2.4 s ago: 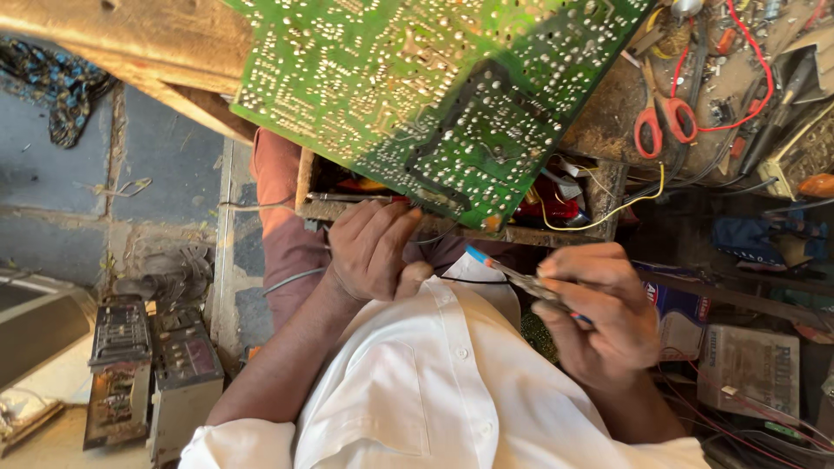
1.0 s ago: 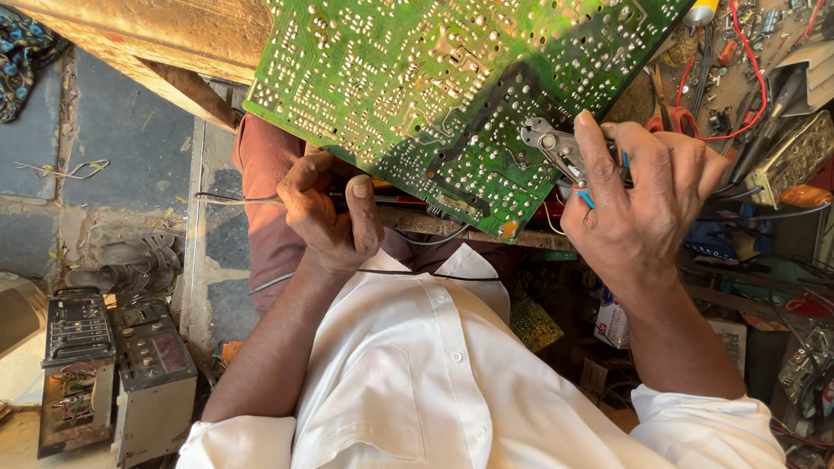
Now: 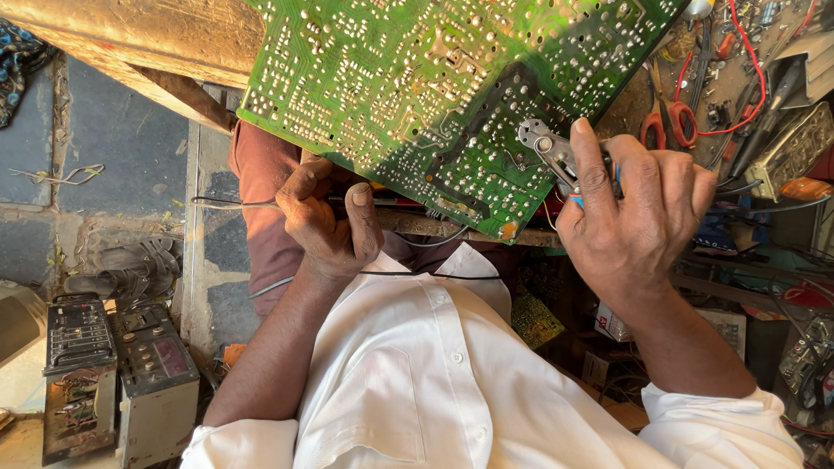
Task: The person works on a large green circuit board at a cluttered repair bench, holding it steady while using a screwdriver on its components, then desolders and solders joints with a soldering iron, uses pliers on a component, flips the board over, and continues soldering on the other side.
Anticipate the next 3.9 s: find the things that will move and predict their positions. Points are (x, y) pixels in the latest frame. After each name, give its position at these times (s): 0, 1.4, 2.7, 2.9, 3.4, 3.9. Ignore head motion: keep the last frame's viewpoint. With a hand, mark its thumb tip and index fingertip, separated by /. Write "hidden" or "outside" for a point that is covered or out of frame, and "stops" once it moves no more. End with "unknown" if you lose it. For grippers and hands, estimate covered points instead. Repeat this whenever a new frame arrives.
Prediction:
large green and brown circuit board: (450, 85) (450, 85) (450, 85) (450, 85) (450, 85) (450, 38)
blue-handled cutting pliers: (564, 159) (643, 229) (601, 273) (598, 259) (575, 228) (556, 202)
left hand: (357, 184)/(319, 165) (353, 179)/(320, 160) (374, 239)/(365, 247) (345, 217)/(339, 222) (258, 163)/(249, 162) outside
right hand: (605, 181)/(582, 130) (632, 205)/(680, 180) (584, 284)/(600, 247) (591, 276)/(610, 242) (534, 203)/(554, 172) (568, 118)/(584, 70)

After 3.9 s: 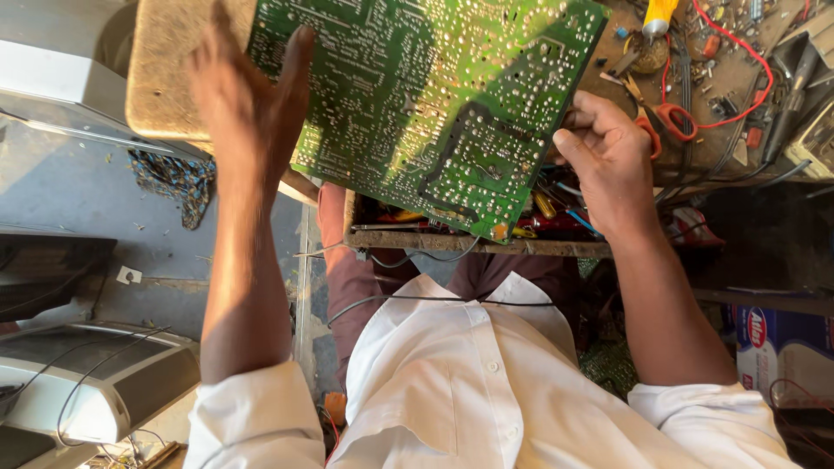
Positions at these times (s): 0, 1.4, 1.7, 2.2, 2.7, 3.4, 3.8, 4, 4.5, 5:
large green and brown circuit board: (424, 98) (462, 22) (475, 35) (288, 55) (335, 81) (431, 87) (433, 96) stops
left hand: (304, 43)/(223, 11) outside/(412, 20) (414, 1)/(422, 16) outside (77, 60)/(157, 53) (231, 65)/(221, 28) (260, 141)/(266, 82) (263, 143)/(266, 91) (284, 162)/(272, 100) (267, 139)/(269, 93)

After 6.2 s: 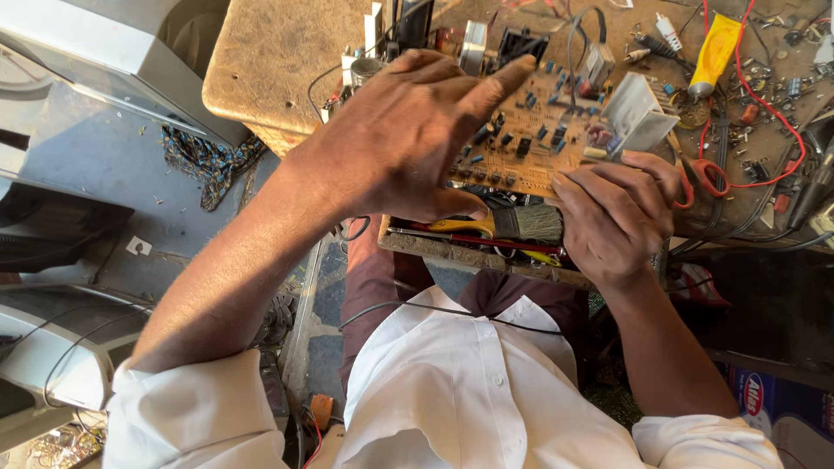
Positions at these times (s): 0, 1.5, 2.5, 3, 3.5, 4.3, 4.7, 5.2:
large green and brown circuit board: (508, 111) (542, 32) hidden hidden hidden (543, 35) stops
black-handled soldering iron: (808, 185) (808, 185) (808, 185) (823, 200) outside (683, 136) (672, 119) (676, 119)
left hand: (473, 213)/(522, 47) outside unknown
right hand: (563, 181)/(556, 185) outside (780, 229)/(820, 230) (791, 236)/(822, 221) (820, 253)/(828, 251) (713, 179)/(721, 169) (700, 164)/(707, 155) (703, 166)/(710, 157)

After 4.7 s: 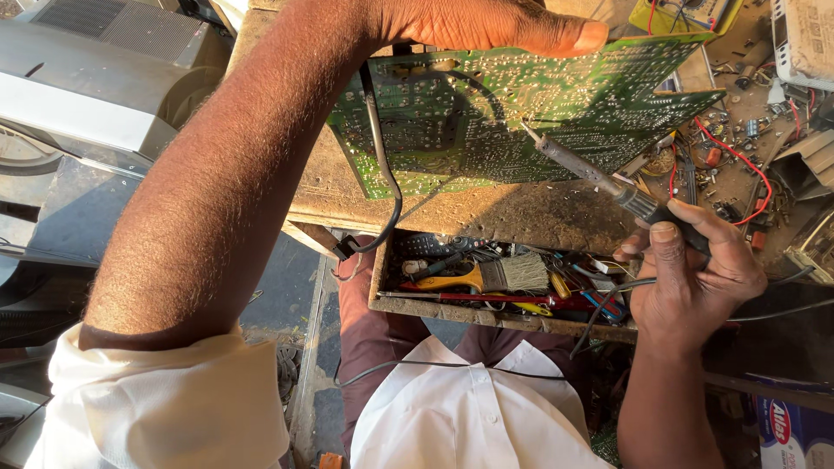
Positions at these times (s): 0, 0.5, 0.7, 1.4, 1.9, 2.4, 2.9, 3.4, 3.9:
black-handled soldering iron: (625, 195) (631, 196) (629, 195) (648, 168) (639, 168) (632, 169) (630, 176) (627, 181) (622, 192)
left hand: (590, 52)/(554, 37) (593, 50)/(576, 29) (587, 52)/(573, 23) unknown
right hand: (664, 225)/(670, 216) (668, 227)/(674, 218) (665, 224)/(673, 216) (684, 186)/(699, 167) (676, 185)/(685, 173) (671, 185)/(676, 175) (666, 194)/(673, 181) (661, 202)/(668, 188) (653, 219)/(662, 205)

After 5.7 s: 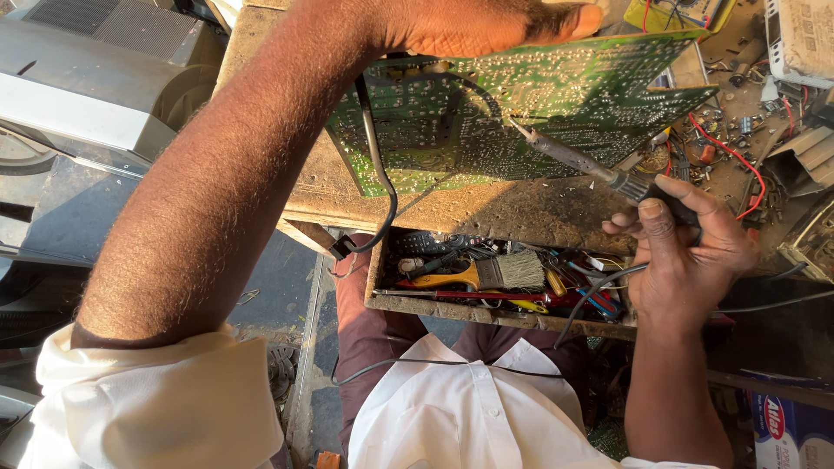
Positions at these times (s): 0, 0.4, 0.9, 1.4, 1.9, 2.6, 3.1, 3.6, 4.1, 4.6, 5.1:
large green and brown circuit board: (502, 115) (501, 113) (501, 114) (501, 117) (502, 120) (501, 125) (501, 127) (498, 123) (450, 128) (444, 124) (500, 125)
black-handled soldering iron: (616, 180) (620, 179) (620, 183) (618, 189) (610, 198) (608, 213) (606, 215) (606, 215) (612, 244) (593, 245) (596, 234)
left hand: (566, 45)/(558, 25) (538, 38)/(533, 23) (559, 56)/(501, 64) (588, 43)/(524, 53) (597, 54)/(560, 54) (572, 55)/(557, 52) (583, 58)/(569, 53) (593, 62)/(564, 48) (493, 82)/(516, 86) (485, 74)/(478, 83) (589, 55)/(512, 95)
right hand: (649, 203)/(658, 189) (654, 199)/(663, 188) (655, 203)/(665, 192) (651, 210)/(661, 199) (644, 219)/(657, 204) (642, 241)/(649, 229) (639, 242)/(651, 231) (637, 244)/(652, 234) (620, 269)/(643, 253) (593, 275)/(643, 271) (615, 261)/(650, 255)

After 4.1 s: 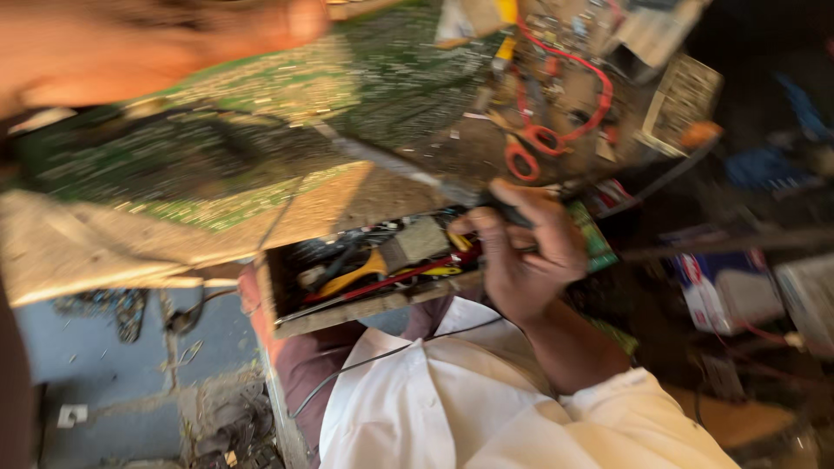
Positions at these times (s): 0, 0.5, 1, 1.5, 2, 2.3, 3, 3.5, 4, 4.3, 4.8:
large green and brown circuit board: (261, 124) (257, 121) (303, 107) (308, 107) (289, 112) (258, 151) (381, 139) (391, 241) (345, 206) (329, 184) (322, 195)
black-handled soldering iron: (463, 195) (437, 208) (442, 192) (444, 195) (530, 193) (680, 177) (637, 115) (592, 167) stops
left hand: (266, 62)/(311, 55) (257, 54)/(272, 63) (319, 7)/(300, 69) (330, 5)/(304, 27) (259, 50)/(306, 61) (353, 115)/(352, 105) (349, 220)/(315, 159) (382, 291)/(377, 231) (360, 294)/(362, 246) (376, 305)/(341, 225) (368, 287)/(355, 244)
right hand: (488, 212)/(501, 190) (463, 229)/(499, 213) (478, 208)/(503, 193) (484, 209)/(503, 193) (584, 213)/(593, 193) (703, 209)/(722, 198) (627, 133)/(638, 123) (498, 255)/(525, 231) (435, 267)/(427, 261) (415, 255)/(406, 244) (400, 274)/(412, 237)

